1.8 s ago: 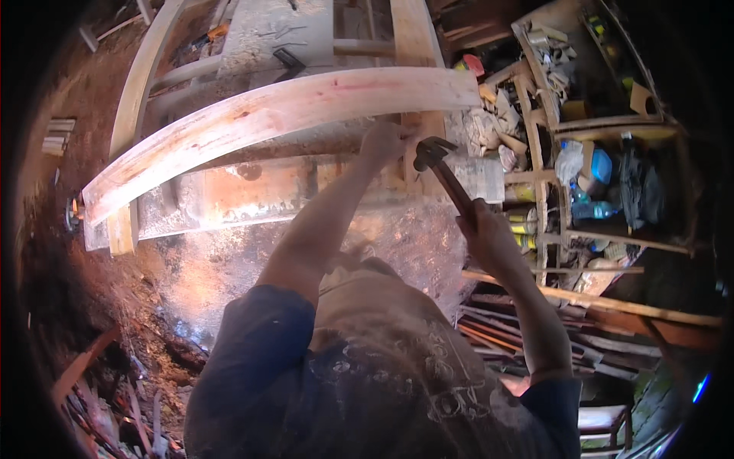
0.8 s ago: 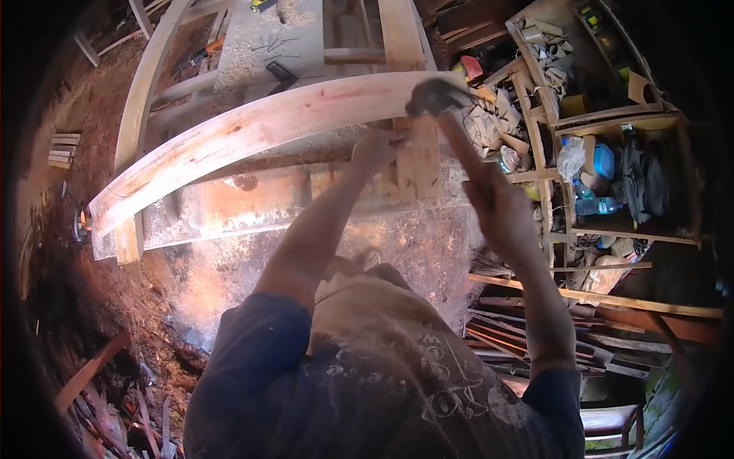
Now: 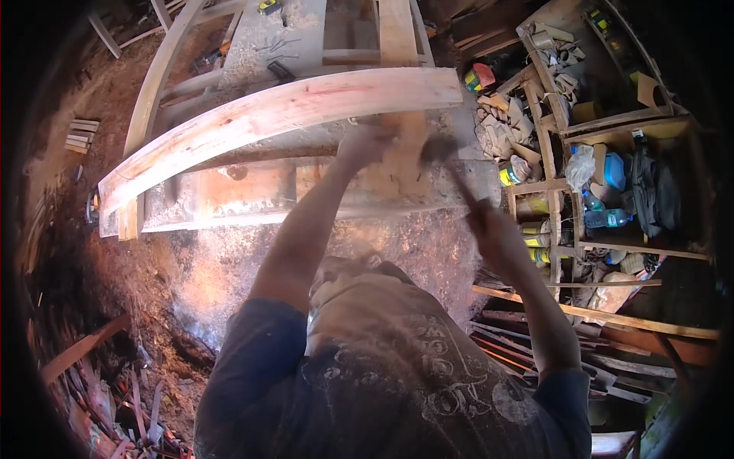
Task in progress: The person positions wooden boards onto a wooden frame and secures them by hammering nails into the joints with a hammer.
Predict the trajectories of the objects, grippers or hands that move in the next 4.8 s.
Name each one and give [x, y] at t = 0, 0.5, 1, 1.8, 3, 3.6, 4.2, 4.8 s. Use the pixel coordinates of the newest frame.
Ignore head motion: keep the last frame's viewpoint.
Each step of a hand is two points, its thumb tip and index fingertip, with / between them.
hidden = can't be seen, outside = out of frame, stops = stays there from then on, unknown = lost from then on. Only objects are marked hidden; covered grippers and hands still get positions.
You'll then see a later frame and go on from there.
claw hammer with wooden handle: [456, 179] [505, 188] [486, 132] [470, 150] [463, 111] [458, 67] [441, 91] outside
left hand: [395, 141]/[396, 132] [321, 172]/[324, 170] [278, 152]/[289, 152] [395, 138]/[395, 134] [399, 131]/[391, 123] [400, 130]/[389, 125] [397, 128]/[392, 121] [328, 105]/[325, 119]
right hand: [474, 217]/[480, 214] [507, 210]/[505, 217] [487, 144]/[483, 157] [481, 163]/[482, 170] [482, 125]/[486, 127] [493, 87]/[486, 77] [471, 99]/[463, 82] [497, 36]/[490, 36]

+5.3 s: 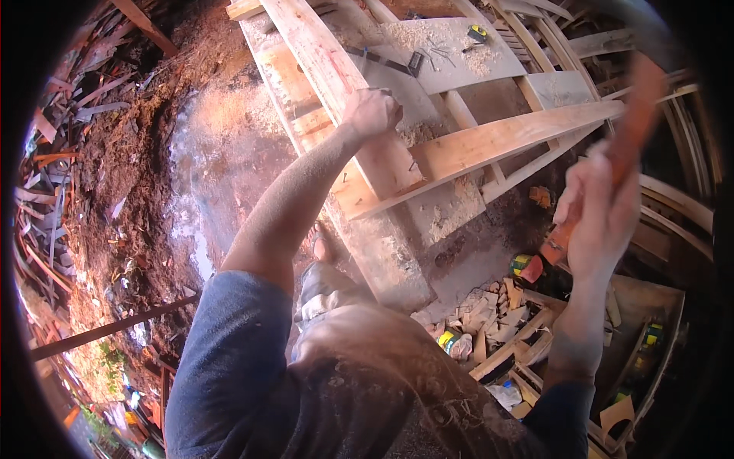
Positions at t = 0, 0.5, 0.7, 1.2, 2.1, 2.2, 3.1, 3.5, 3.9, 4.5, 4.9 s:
claw hammer with wooden handle: [631, 126] [491, 206] [484, 243] [470, 241] [478, 234] [472, 223] [455, 160] [615, 94] [441, 164] [455, 189] [427, 147]
left hand: [398, 111]/[388, 116] [385, 112]/[378, 112] [351, 161]/[357, 155] [366, 170]/[372, 175] [367, 176]/[379, 170] [370, 177]/[379, 172] [373, 186]/[381, 175] [362, 124]/[368, 121] [383, 112]/[382, 110] [344, 117]/[350, 107] [248, 313]/[249, 316]
right hand: [587, 155]/[574, 161] [487, 243]/[489, 252] [478, 267]/[479, 274] [464, 266]/[464, 272] [473, 261]/[474, 267] [469, 256]/[473, 262] [455, 219]/[473, 201] [579, 170]/[571, 166] [460, 211]/[480, 206] [456, 233]/[473, 224] [423, 189]/[436, 186]

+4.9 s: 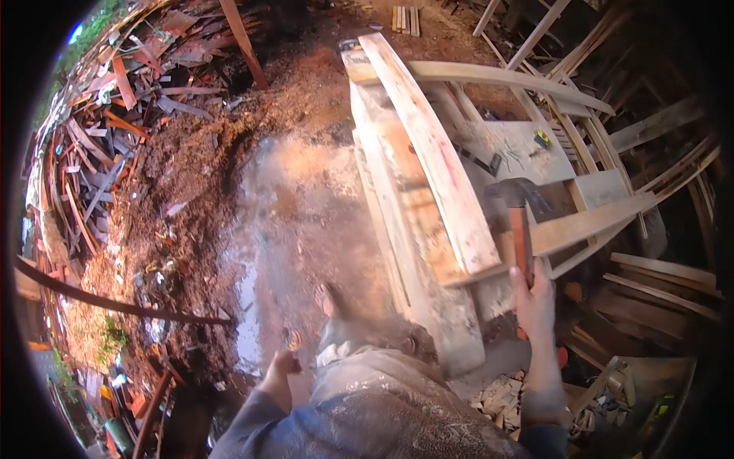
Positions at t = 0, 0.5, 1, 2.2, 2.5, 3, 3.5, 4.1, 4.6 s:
claw hammer with wooden handle: [522, 239] [426, 180] [370, 118] [386, 97] [367, 104] [371, 108] [387, 112] [381, 112] [382, 99]
long yellowish wooden board: [505, 76] [505, 76] [505, 76] [505, 76] [505, 76] [489, 84] [482, 70] [462, 68] [462, 68]
left hand: [294, 350]/[295, 352] [257, 265]/[260, 263] [256, 156]/[259, 157] [386, 80]/[381, 82] [398, 68]/[392, 71] [403, 84]/[401, 78] [405, 80]/[411, 74] [380, 68]/[372, 69] [374, 54]/[374, 60]
right hand: [516, 268]/[522, 268] [421, 198]/[429, 208] [364, 132]/[368, 135] [365, 93]/[365, 100] [348, 99]/[347, 106] [351, 104]/[352, 111] [365, 113]/[368, 120] [363, 109]/[365, 115] [367, 96]/[364, 102]

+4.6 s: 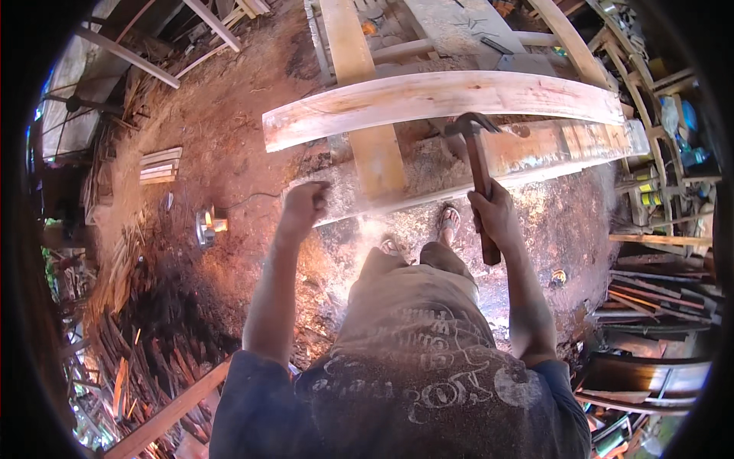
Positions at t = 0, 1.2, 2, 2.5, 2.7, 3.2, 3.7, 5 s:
claw hammer with wooden handle: [478, 170] [449, 165] [463, 117] [466, 123] [443, 143] [427, 157] [436, 190] [393, 98]
left hand: [316, 183]/[329, 185] [394, 168]/[395, 162] [388, 166]/[394, 164] [380, 259]/[389, 256] [369, 269]/[374, 269] [348, 210]/[349, 206] [367, 172]/[367, 168] [363, 172]/[367, 168]
right hand: [472, 191]/[475, 197] [455, 206]/[469, 199] [468, 165]/[483, 167] [467, 174]/[485, 177] [442, 188]/[453, 186] [436, 195]/[451, 192] [439, 221]/[454, 227] [396, 152]/[415, 159]

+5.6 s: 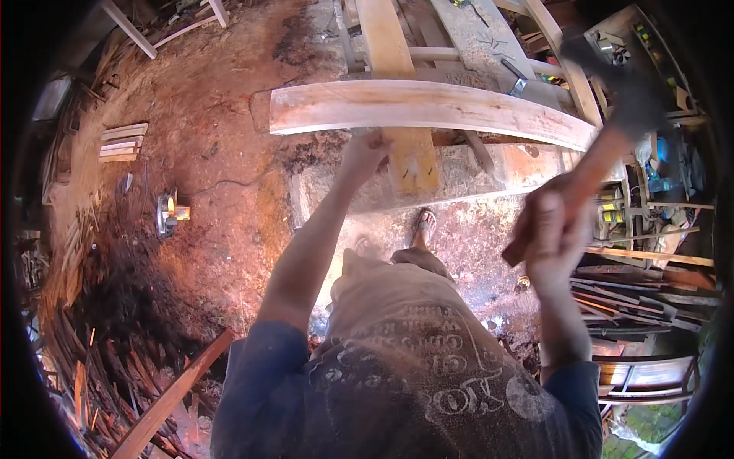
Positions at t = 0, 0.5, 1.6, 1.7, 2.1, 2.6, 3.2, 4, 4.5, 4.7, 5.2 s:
claw hammer with wooden handle: [599, 158] [520, 168] [530, 191] [526, 193] [525, 196] [529, 184] [533, 175] [527, 196] [493, 230] [464, 241] [437, 252]
pale wooden board with red streaks: [459, 107] [459, 107] [459, 107] [459, 107] [459, 107] [459, 107] [482, 122] [531, 119] stops
small bunch of steel nails: hidden hidden hidden [474, 36] [472, 42] [369, 33] hidden hidden [339, 100] [358, 106] [401, 102]
left hand: [392, 146]/[389, 149] [382, 150]/[375, 152] [473, 40]/[473, 37] [475, 38]/[474, 34] [479, 45]/[470, 40] outside/[378, 7] [286, 116]/[281, 128] [381, 122]/[370, 130] [345, 106]/[352, 109] [362, 107]/[369, 114] [410, 95]/[410, 103]
right hand: [548, 196]/[540, 187] [519, 202]/[528, 204] [542, 206]/[532, 208] [538, 209]/[529, 212] [536, 211]/[526, 214] [521, 192]/[517, 195] [517, 179]/[519, 180] [514, 206]/[515, 208] [476, 232]/[473, 238] [443, 246]/[441, 250] [412, 263]/[412, 268]

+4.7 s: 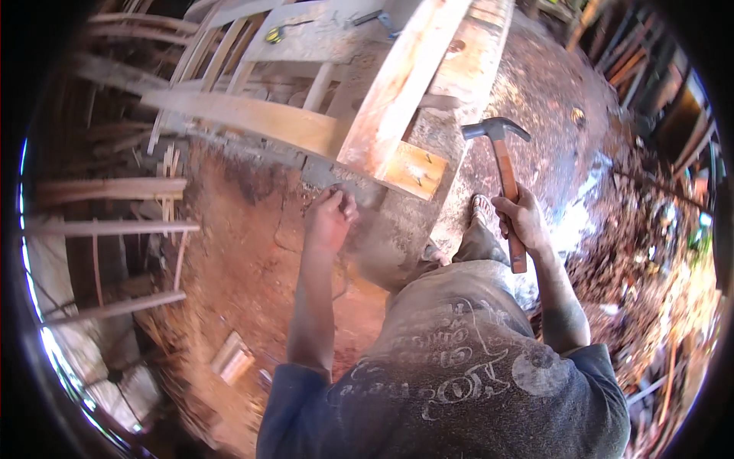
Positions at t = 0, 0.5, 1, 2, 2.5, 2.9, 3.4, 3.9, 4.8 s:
claw hammer with wooden handle: [506, 178] [499, 208] [487, 207] [457, 172] [444, 144] [441, 156] [437, 166] [430, 172] [379, 142]
small bunch of steel nails: [335, 193] [350, 158] [353, 151] [363, 160] [366, 164] [367, 162] hidden hidden [343, 149]
left hand: [337, 190]/[347, 188] [348, 147]/[355, 149] [356, 146]/[355, 146] [369, 158]/[372, 152] [370, 161]/[375, 156] [369, 162]/[375, 156] [367, 134]/[360, 129] [348, 134]/[337, 129] [345, 145]/[348, 147]
right hand: [497, 201]/[500, 203] [493, 238]/[497, 237] [479, 241]/[486, 241] [468, 220]/[482, 216] [455, 192]/[467, 183] [457, 198]/[466, 195] [446, 200]/[458, 202] [440, 207]/[452, 205] [388, 169]/[403, 158]

